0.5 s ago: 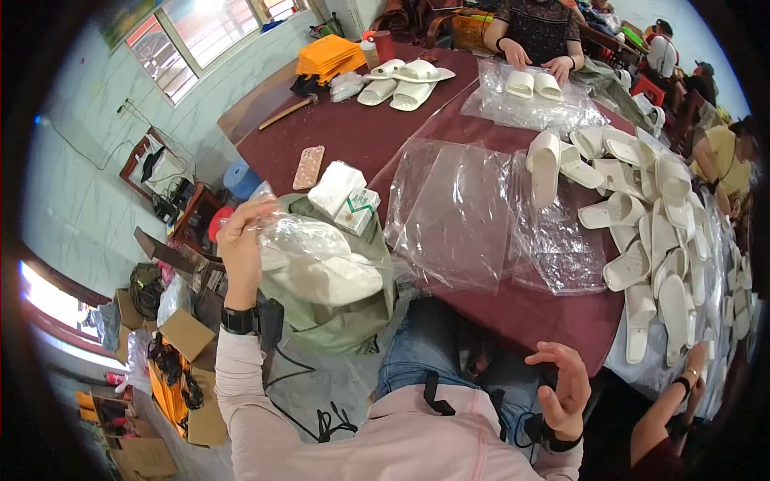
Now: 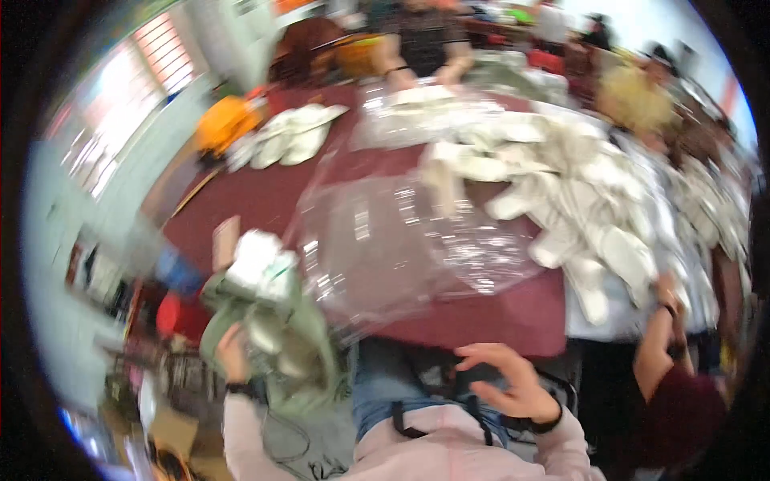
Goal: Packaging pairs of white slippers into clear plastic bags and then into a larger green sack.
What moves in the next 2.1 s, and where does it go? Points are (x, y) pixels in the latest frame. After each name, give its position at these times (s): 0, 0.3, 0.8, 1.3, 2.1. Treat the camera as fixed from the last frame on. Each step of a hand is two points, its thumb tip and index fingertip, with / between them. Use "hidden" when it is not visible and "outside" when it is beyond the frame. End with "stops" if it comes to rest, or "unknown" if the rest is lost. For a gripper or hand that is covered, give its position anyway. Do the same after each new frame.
flat clear plastic bag: (367, 249) (367, 249) (367, 249) (367, 249) (378, 264)
crinkled clear plastic bag: (475, 249) (475, 249) (475, 249) (469, 244) (433, 242)
left hand: (233, 339)/(233, 328) (266, 283)/(276, 278) (334, 334)/(338, 327) (382, 294)/(374, 268) (390, 301)/(382, 276)
right hand: (471, 389)/(467, 353) (460, 377)/(459, 341) (474, 313)/(477, 289) (457, 301)/(461, 276) (415, 278)/(409, 274)

